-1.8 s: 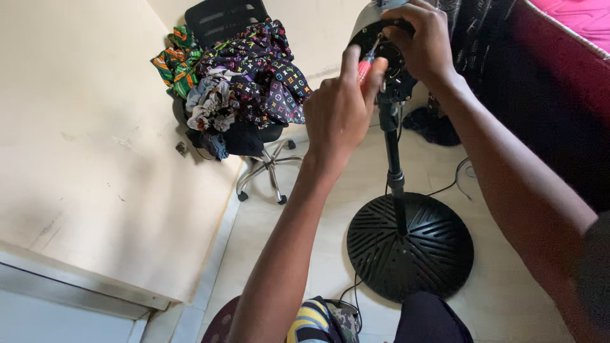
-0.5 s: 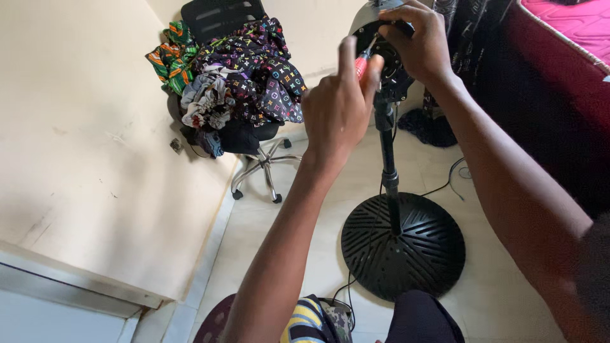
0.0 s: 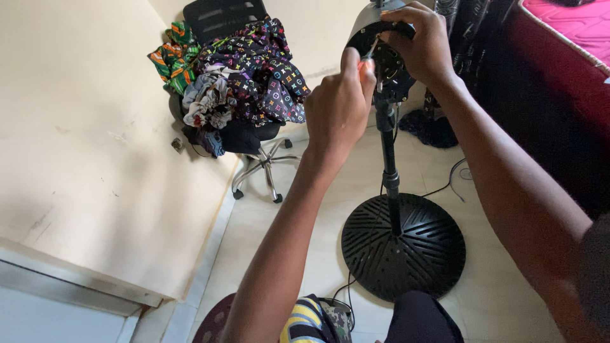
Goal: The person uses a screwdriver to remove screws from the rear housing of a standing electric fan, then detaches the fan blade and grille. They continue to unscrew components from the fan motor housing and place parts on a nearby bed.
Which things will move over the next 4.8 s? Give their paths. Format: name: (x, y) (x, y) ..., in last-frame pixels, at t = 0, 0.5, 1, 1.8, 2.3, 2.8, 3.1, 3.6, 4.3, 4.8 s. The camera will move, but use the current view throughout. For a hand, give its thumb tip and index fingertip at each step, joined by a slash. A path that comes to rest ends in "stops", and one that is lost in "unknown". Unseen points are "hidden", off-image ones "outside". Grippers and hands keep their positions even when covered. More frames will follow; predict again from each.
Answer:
red-handled screwdriver: (364, 64) (366, 63) (365, 75) (367, 65) (364, 73) (373, 66) (376, 69) (380, 65) (381, 69) (387, 81)
grey fan motor housing on a stand: (381, 40) (378, 41) (379, 44) (383, 41) (377, 41) (378, 45) (377, 44) (380, 44) (368, 50) (384, 42)
left hand: (369, 71)/(357, 74) (370, 65)/(360, 60) (364, 73)/(362, 71) (368, 68)/(360, 65) (371, 69)/(360, 68) (383, 67)/(369, 70) (380, 92)/(387, 81) (384, 92)/(388, 82) (365, 10)/outside (382, 49)/(364, 23)
right hand: (385, 35)/(384, 14) (383, 41)/(385, 15) (383, 47)/(383, 18) (387, 41)/(387, 18) (381, 37)/(384, 23) (382, 40)/(387, 25) (382, 38)/(389, 20) (390, 51)/(375, 77) (377, 50)/(371, 56) (383, 49)/(373, 59)

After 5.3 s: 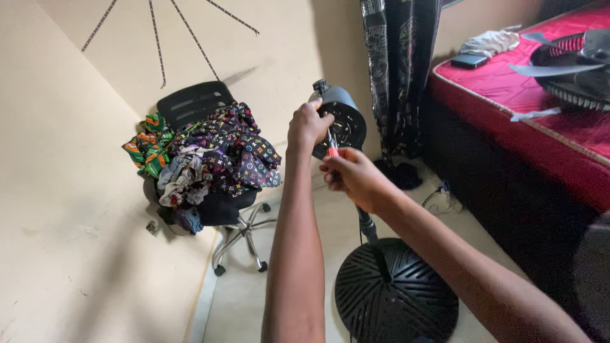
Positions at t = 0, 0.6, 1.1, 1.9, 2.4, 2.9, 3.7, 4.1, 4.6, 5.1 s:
red-handled screwdriver: (333, 151) (344, 135) (344, 138) (338, 132) (343, 142) (344, 151) (333, 135) (333, 126) (330, 144) (329, 146)
left hand: (330, 114)/(317, 98) (323, 107)/(319, 101) (329, 110)/(318, 106) (318, 119)/(317, 107) (316, 120)/(313, 104) (322, 124)/(317, 106) (340, 140)/(329, 135) (340, 148)/(334, 144) (337, 146)/(331, 141) (338, 143)/(328, 143)
right hand: (326, 154)/(323, 158) (340, 135)/(353, 149) (346, 144)/(356, 150) (345, 139)/(351, 137) (344, 138)/(345, 148) (340, 140)/(334, 147) (339, 123)/(332, 128) (330, 127)/(332, 138) (333, 114)/(341, 113) (336, 111)/(331, 100)

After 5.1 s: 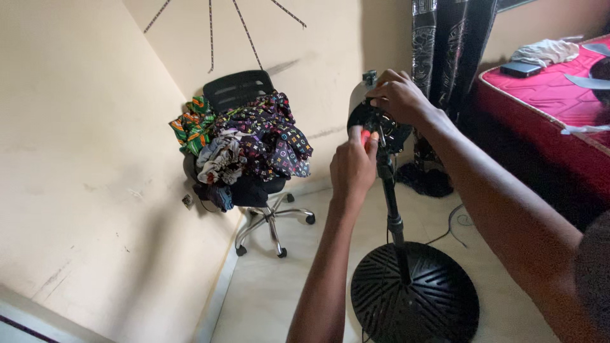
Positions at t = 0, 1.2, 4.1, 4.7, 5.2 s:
red-handled screwdriver: (366, 135) (369, 135) (350, 120) (351, 135) (351, 124)
left hand: (375, 133)/(365, 133) (371, 135)/(365, 127) (348, 120)/(353, 130) (357, 127)/(350, 139) (356, 137)/(349, 123)

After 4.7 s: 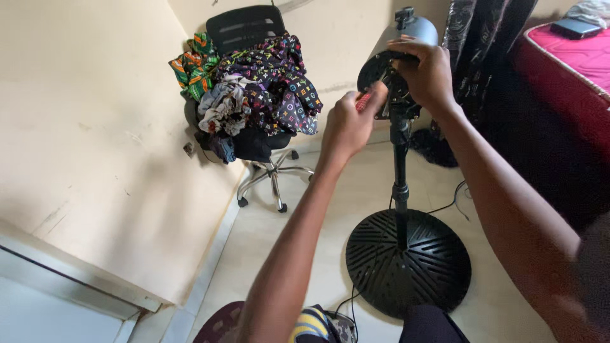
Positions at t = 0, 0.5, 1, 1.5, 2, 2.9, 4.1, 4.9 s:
red-handled screwdriver: (365, 99) (367, 86) (384, 85) (374, 82) (375, 95) (374, 89) (377, 101) (380, 106)
left hand: (375, 89)/(364, 102) (371, 102)/(365, 84) (384, 100)/(382, 93) (373, 85)/(372, 76) (383, 84)/(376, 87) (379, 88)/(364, 107) (384, 105)/(369, 106) (385, 113)/(384, 101)
right hand: (397, 62)/(392, 42) (400, 56)/(395, 41) (398, 59)/(393, 43) (399, 57)/(392, 41) (398, 58)/(393, 43) (396, 60)/(393, 45) (399, 65)/(396, 50) (396, 68)/(394, 55)

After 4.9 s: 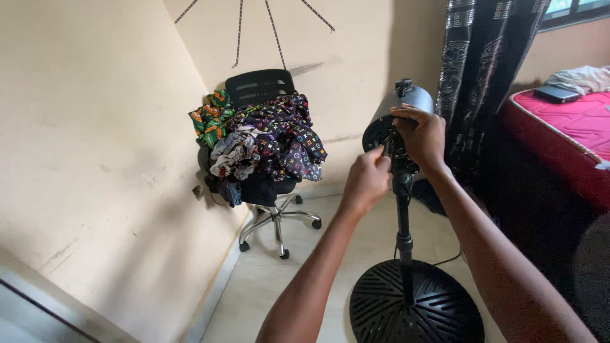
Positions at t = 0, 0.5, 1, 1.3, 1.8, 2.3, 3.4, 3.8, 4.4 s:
red-handled screwdriver: (384, 152) (378, 151) (365, 167) (370, 162) (365, 156) (349, 156) (340, 133) (350, 33) outside
grey fan motor housing on a stand: (398, 124) (401, 119) (391, 127) (390, 127) (388, 128) (389, 125) (390, 111) (420, 74) (420, 74)
left hand: (388, 158)/(388, 148) (361, 166)/(369, 140) (371, 154)/(373, 148) (374, 165)/(373, 149) (360, 169)/(369, 149) (352, 150)/(354, 146) (335, 141)/(339, 134) (363, 23)/(373, 23) outside
right hand: (397, 120)/(395, 109) (394, 120)/(390, 110) (387, 123)/(382, 114) (386, 122)/(382, 113) (385, 124)/(381, 115) (388, 128)/(384, 113) (384, 111)/(385, 95) (427, 102)/(419, 94) outside/(510, 17)

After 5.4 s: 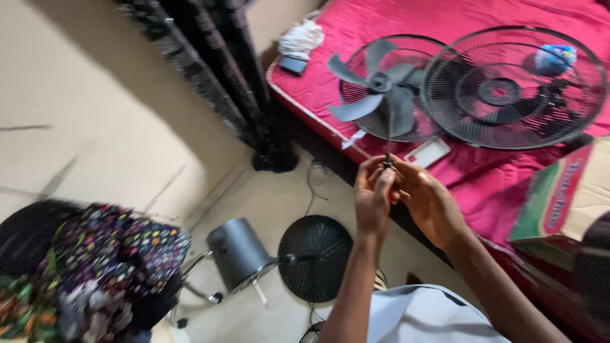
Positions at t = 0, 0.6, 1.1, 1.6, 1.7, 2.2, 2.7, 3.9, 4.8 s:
red-handled screwdriver: (388, 164) (378, 102) (363, 100) (362, 81) (363, 80) hidden hidden hidden hidden
grey five-wing fan blade: (379, 84) (379, 84) (379, 84) (364, 88) (365, 91) (365, 97) (362, 94) (364, 88) (365, 82)
left hand: (390, 171)/(387, 159) (378, 103)/(380, 99) (373, 96)/(371, 102) (367, 77)/(364, 79) (368, 80)/(364, 76) (367, 90)/(370, 83) (367, 90)/(369, 81) (352, 77)/(350, 68) (352, 65)/(350, 58)
right hand: (425, 176)/(395, 161) (403, 114)/(388, 110) (395, 110)/(389, 114) (397, 98)/(402, 97) (398, 97)/(403, 93) (378, 110)/(383, 93) (378, 115)/(382, 97) (401, 120)/(399, 103) (387, 80)/(390, 86)

